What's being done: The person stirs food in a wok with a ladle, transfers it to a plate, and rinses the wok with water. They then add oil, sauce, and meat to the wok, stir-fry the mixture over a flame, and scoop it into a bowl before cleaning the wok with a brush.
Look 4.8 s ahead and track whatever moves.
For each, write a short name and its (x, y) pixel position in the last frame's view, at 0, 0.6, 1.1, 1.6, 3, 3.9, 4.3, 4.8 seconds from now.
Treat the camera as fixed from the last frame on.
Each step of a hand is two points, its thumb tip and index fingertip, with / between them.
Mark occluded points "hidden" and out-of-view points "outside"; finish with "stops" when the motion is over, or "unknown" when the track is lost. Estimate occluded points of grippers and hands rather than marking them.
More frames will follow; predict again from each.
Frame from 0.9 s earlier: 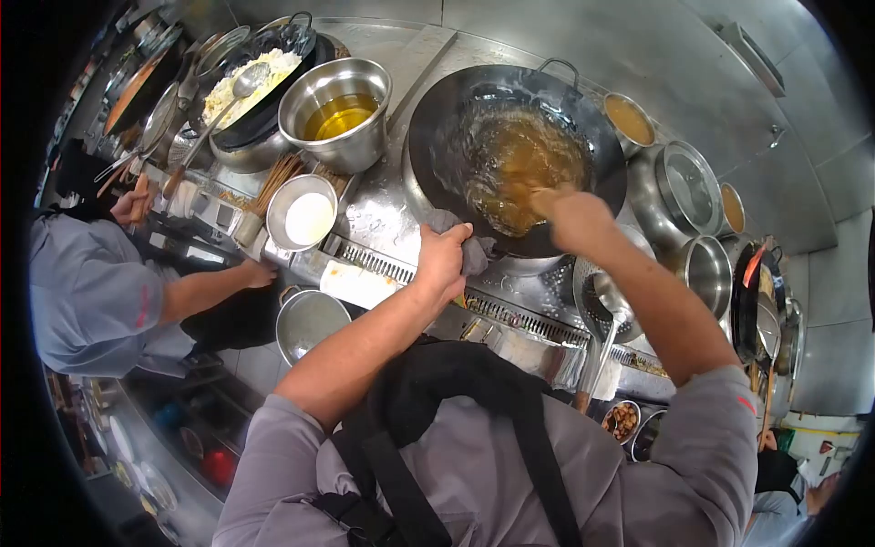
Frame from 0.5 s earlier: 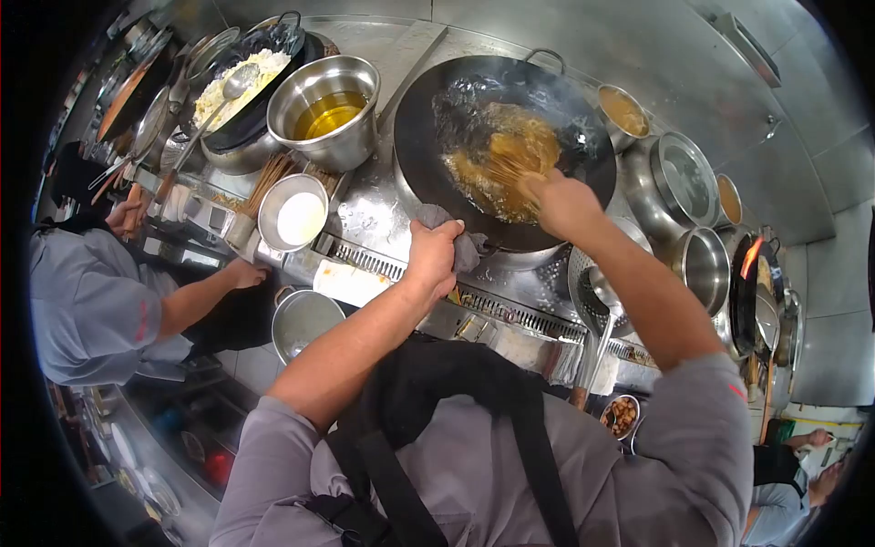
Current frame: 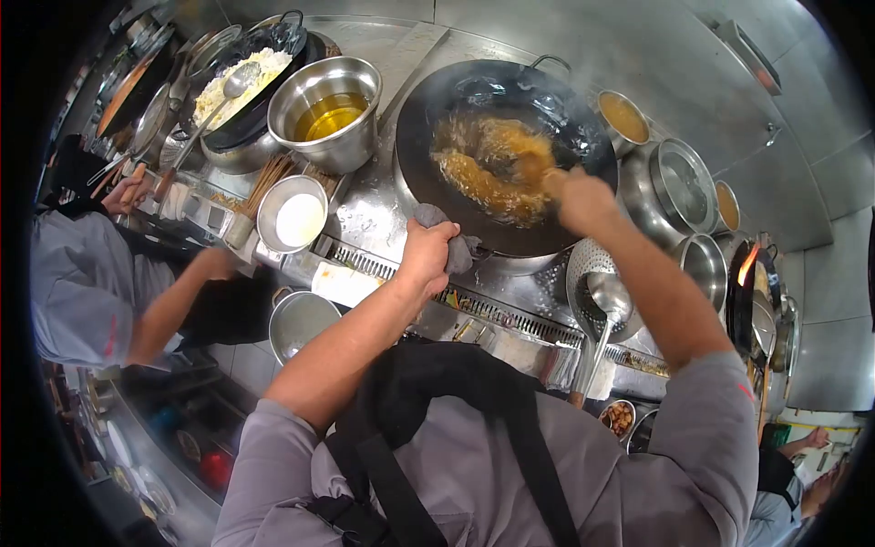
bamboo wok brush: (544, 176) (506, 111) (548, 183) (479, 98) (540, 139) (557, 140) (551, 172) (526, 207)
gray cloth: (450, 241) (449, 240) (444, 237) (445, 237) (447, 236) (443, 236) (441, 234) (436, 230)
right hand: (561, 185)/(554, 172) (524, 139)/(518, 127) (578, 199)/(572, 178) (475, 132)/(477, 132) (545, 162)/(545, 156) (564, 170)/(558, 154) (562, 188)/(559, 172) (564, 231)/(551, 203)

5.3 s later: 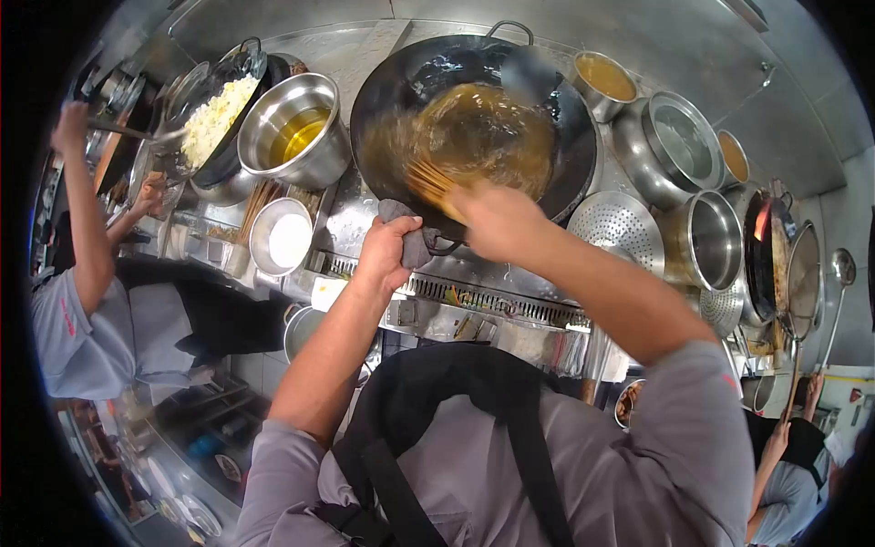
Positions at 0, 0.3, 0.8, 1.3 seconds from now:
large black wok: (474, 138) (471, 141) (452, 153) (479, 140)
bamboo wok brush: (440, 189) (508, 90) (576, 276) (643, 361)
gray cloth: (409, 234) (406, 232) (377, 237) (385, 210)
left hand: (417, 215)/(413, 205) (417, 212)/(418, 204) (389, 222)/(383, 207) (402, 209)/(377, 175)
right hand: (482, 216)/(465, 192) (521, 123)/(518, 110) (578, 331)/(596, 295) (611, 405)/(646, 372)

